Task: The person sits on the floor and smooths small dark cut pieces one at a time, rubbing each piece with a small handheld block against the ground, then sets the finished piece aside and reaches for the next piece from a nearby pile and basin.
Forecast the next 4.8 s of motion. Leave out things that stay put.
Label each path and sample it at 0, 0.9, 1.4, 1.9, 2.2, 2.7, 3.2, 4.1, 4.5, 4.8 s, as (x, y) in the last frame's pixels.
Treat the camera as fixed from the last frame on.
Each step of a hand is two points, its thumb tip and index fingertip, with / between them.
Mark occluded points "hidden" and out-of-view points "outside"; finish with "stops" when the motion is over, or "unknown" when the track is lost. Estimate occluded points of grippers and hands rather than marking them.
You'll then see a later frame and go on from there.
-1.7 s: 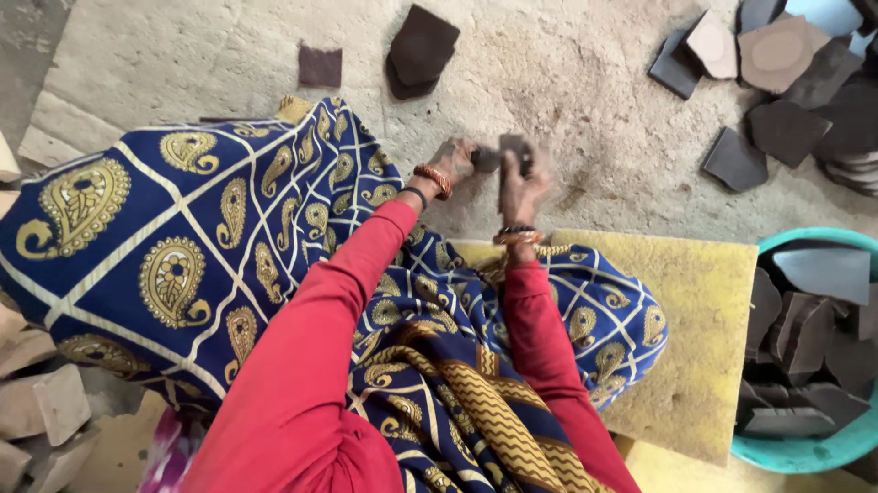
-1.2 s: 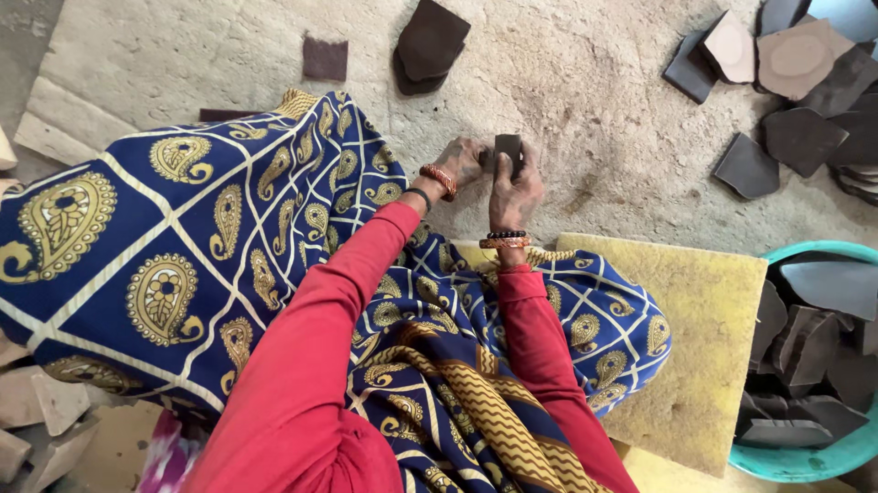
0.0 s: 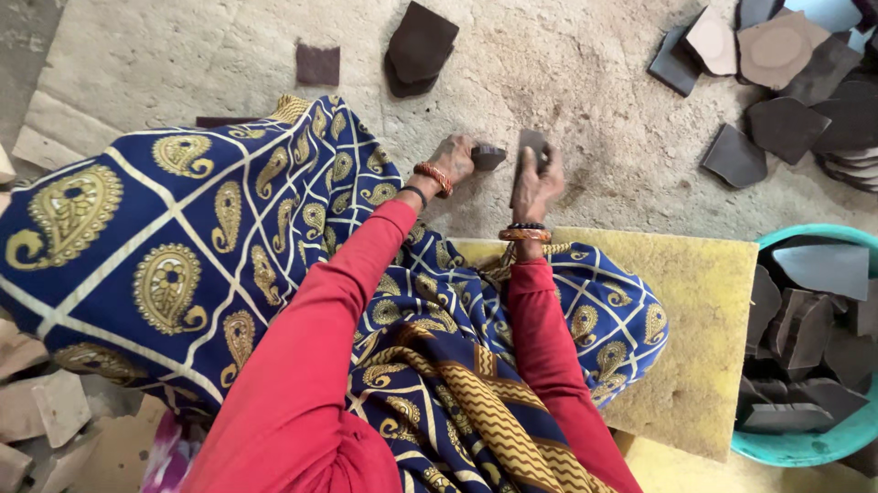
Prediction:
dark cut tile piece: (486, 156) (497, 162) (482, 167) (489, 173) (488, 178) (494, 169) (493, 172) (490, 172) (494, 163) (481, 160)
small rectangular sanding block: (530, 157) (523, 157) (505, 149) (509, 162) (510, 166) (513, 152) (505, 151) (505, 159) (521, 148) (535, 162)
left hand: (475, 152)/(480, 151) (504, 173)/(508, 150) (473, 169)/(488, 153) (484, 172)/(493, 160) (488, 183)/(493, 169) (479, 171)/(496, 156) (482, 175)/(496, 161) (481, 177)/(494, 160) (471, 169)/(489, 155) (473, 169)/(479, 148)
right hand: (527, 149)/(540, 140) (529, 134)/(519, 148) (506, 144)/(522, 127) (482, 179)/(515, 155) (492, 192)/(516, 157) (516, 169)/(524, 134) (506, 175)/(519, 135) (512, 185)/(514, 140) (523, 168)/(530, 125) (525, 165)/(545, 132)

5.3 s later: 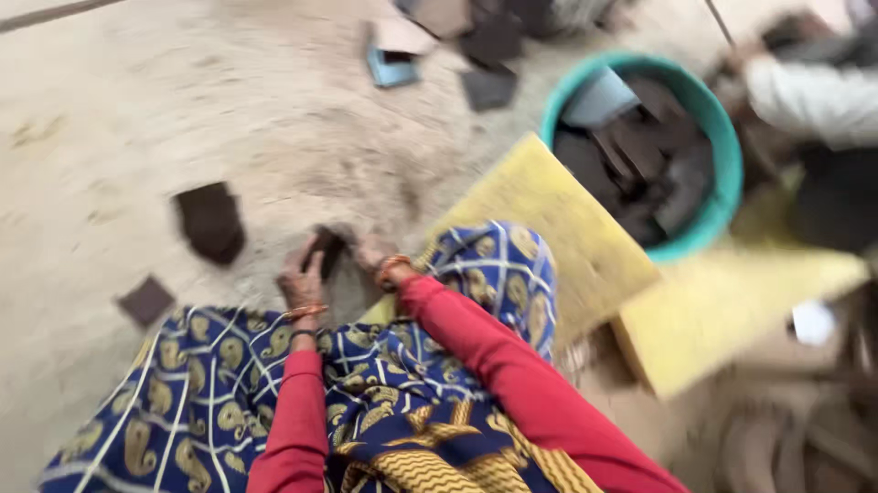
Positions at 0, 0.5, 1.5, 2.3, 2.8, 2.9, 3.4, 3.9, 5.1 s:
dark cut tile piece: (322, 251) (318, 252) (329, 242) (339, 238) (342, 247) (344, 247) (355, 249) (357, 246) (347, 240)
small rectangular sanding block: (348, 240) (342, 244) (365, 216) (353, 218) (345, 228) (342, 228) (346, 227) (344, 226) (337, 213)
left hand: (319, 248)/(313, 232) (315, 248)/(307, 239) (329, 238)/(326, 227) (340, 239)/(336, 227) (344, 244)/(336, 233) (348, 242)/(339, 237) (361, 242)/(351, 243) (358, 246)/(349, 237) (351, 240)/(347, 231)
right hand: (342, 241)/(343, 219) (343, 250)/(337, 220) (360, 218)/(362, 225) (355, 219)/(360, 221) (349, 237)/(364, 231) (346, 236)/(360, 228) (351, 232)/(363, 232) (352, 234)/(359, 231) (340, 223)/(351, 220)

